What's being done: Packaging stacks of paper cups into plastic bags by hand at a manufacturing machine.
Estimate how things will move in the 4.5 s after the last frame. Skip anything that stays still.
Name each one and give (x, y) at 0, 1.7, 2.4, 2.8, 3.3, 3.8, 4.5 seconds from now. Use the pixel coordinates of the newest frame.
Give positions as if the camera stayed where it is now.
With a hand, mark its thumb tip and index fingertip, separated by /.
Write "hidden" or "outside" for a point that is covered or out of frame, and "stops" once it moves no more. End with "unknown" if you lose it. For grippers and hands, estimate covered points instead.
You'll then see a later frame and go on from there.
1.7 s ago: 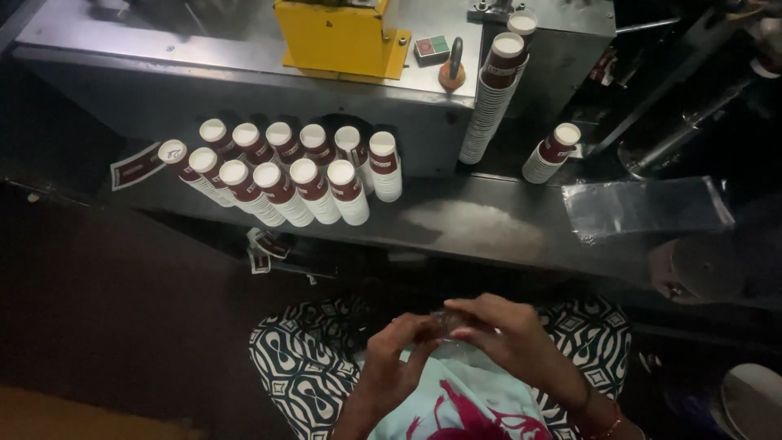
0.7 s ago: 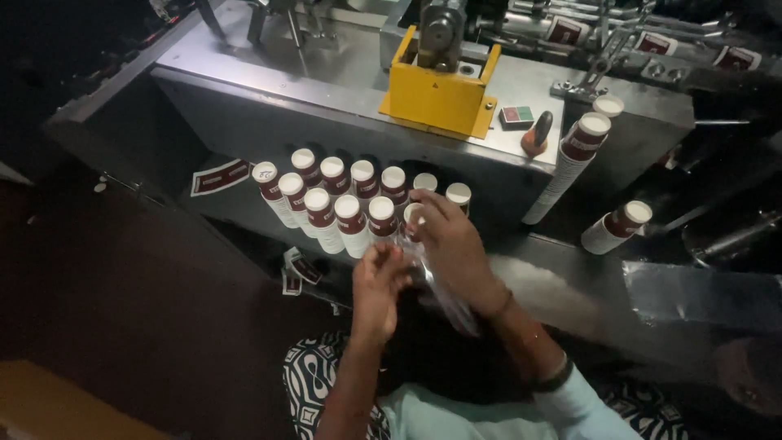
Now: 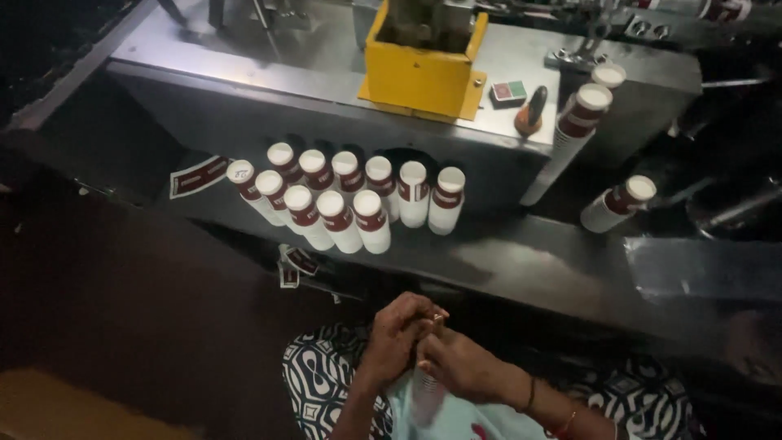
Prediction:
stack of paper cups: (446, 203) (446, 203) (446, 203) (446, 203) (446, 203) (446, 203) (435, 346)
clear plastic bag: hidden (729, 244) (472, 357) (469, 394) (458, 394) (473, 259) (430, 350)
left hand: (423, 319)/(429, 313) (362, 325)/(356, 315) (478, 385)/(478, 374) (466, 369)/(461, 367) (441, 381)/(440, 379) (428, 206)/(426, 202) (432, 305)/(435, 299)
right hand: (426, 362)/(423, 350) (715, 248)/(718, 241) (485, 367)/(486, 323) (474, 368)/(473, 361) (465, 379)/(472, 381) (441, 174)/(445, 161) (447, 331)/(448, 325)

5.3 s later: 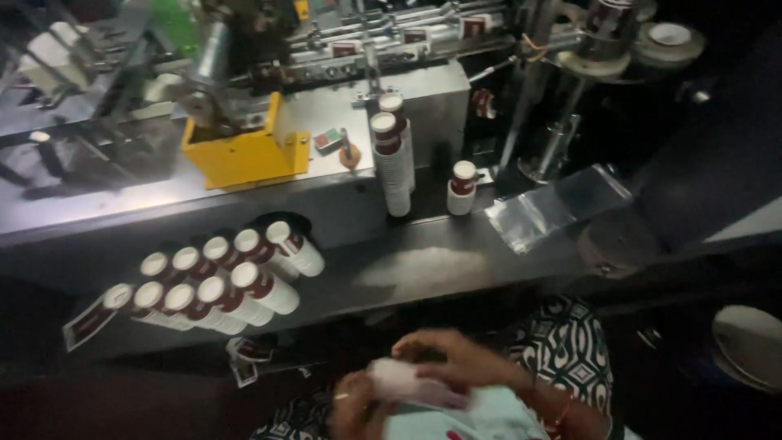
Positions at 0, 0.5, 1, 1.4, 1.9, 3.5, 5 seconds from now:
stack of paper cups: (266, 288) (266, 288) (266, 288) (266, 288) (266, 288) (372, 413) hidden
clear plastic bag: hidden (556, 218) (506, 256) (403, 373) (413, 429) (371, 420) hidden
right hand: (418, 359)/(407, 330) (514, 233)/(522, 233) (488, 278)/(485, 270) (413, 369)/(412, 321) (388, 399)/(381, 380) (376, 394)/(372, 386) (540, 189)/(544, 181)

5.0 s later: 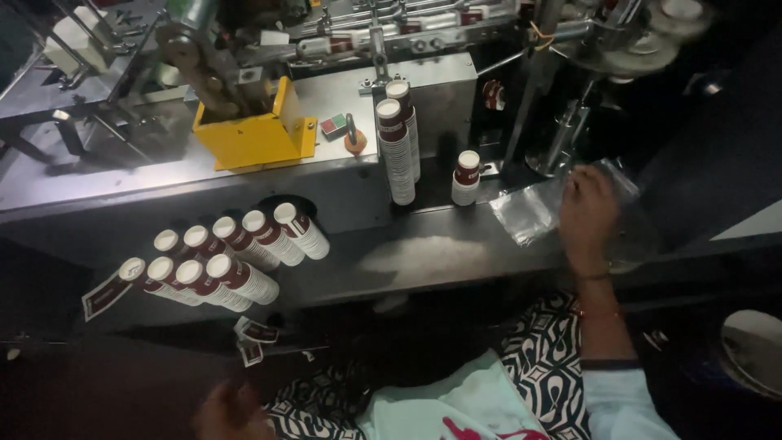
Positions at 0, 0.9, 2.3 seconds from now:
stack of paper cups: (242, 280) (242, 280) (339, 356)
clear plastic bag: (574, 198) (394, 390) (345, 380)
left hand: (268, 408)/(263, 399) (381, 389)/(380, 371) (318, 337)/(327, 332)
right hand: (570, 181)/(574, 172) (402, 372)/(388, 353) (329, 310)/(332, 305)

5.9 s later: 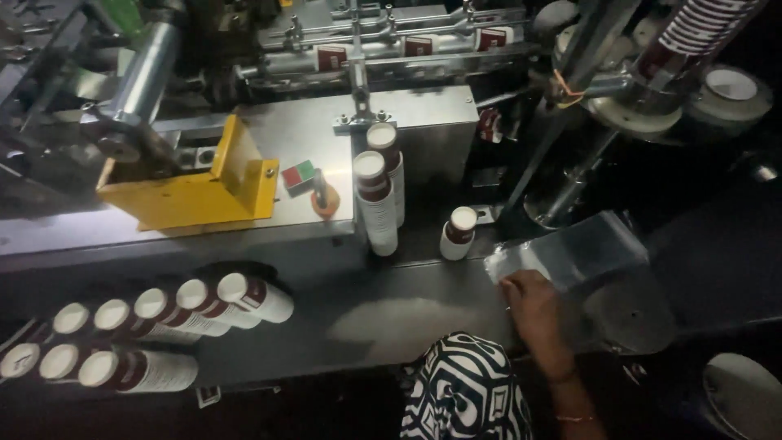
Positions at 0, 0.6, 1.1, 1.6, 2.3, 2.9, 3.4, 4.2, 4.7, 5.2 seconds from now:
stack of paper cups: (257, 298) (257, 298) (257, 298) (257, 298) (257, 298) (240, 309) outside outside hidden hidden
clear plastic bag: (556, 254) (533, 267) (364, 400) outside outside (246, 323) outside outside hidden hidden
right hand: (506, 284)/(510, 281) (506, 282)/(513, 275) (370, 424)/(365, 411) outside/(274, 438) outside (233, 261)/(237, 252) (280, 415)/(283, 406) outside/(292, 403) (495, 270)/(499, 269) (552, 252)/(553, 248)

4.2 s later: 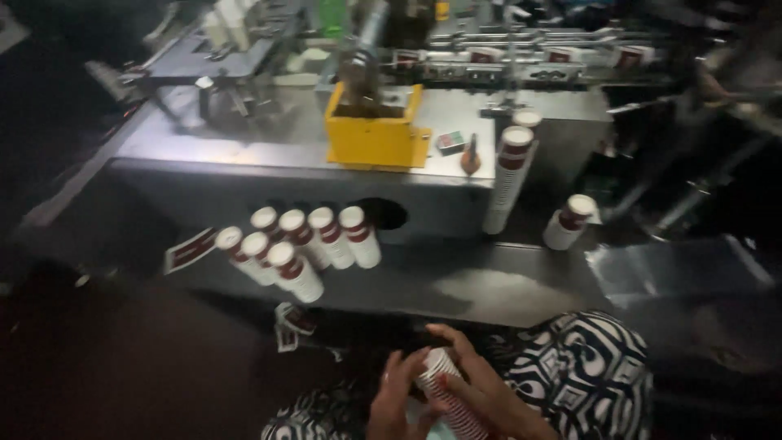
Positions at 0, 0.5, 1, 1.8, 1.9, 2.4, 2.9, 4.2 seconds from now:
stack of paper cups: (360, 237) (360, 237) (360, 237) (360, 237) (360, 237) (360, 237) (360, 237) outside
clear plastic bag: hidden (677, 252) (685, 254) (427, 385) (436, 391) outside (396, 292) outside
right hand: (433, 382)/(426, 334) (620, 259)/(623, 259) (686, 250)/(688, 247) (450, 391)/(448, 336) (453, 392)/(445, 345) (442, 414)/(449, 418) (353, 216)/(356, 207) (438, 431)/(430, 425)

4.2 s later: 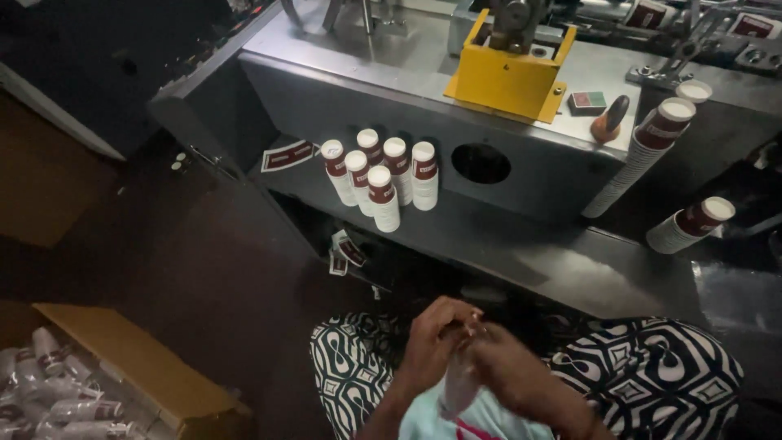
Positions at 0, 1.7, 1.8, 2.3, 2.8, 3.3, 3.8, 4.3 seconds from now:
stack of paper cups: (384, 199) (384, 199) (384, 199) (384, 199) (384, 199) (384, 199) (384, 199) (411, 305)
clear plastic bag: hidden outside outside (532, 339) (508, 329) (475, 391) (431, 287) (408, 321)
right hand: (477, 367)/(471, 360) (764, 285)/(767, 284) outside (549, 349)/(553, 322) (504, 360)/(520, 318) (468, 357)/(470, 357) (392, 216)/(393, 203) (417, 256)/(418, 250)

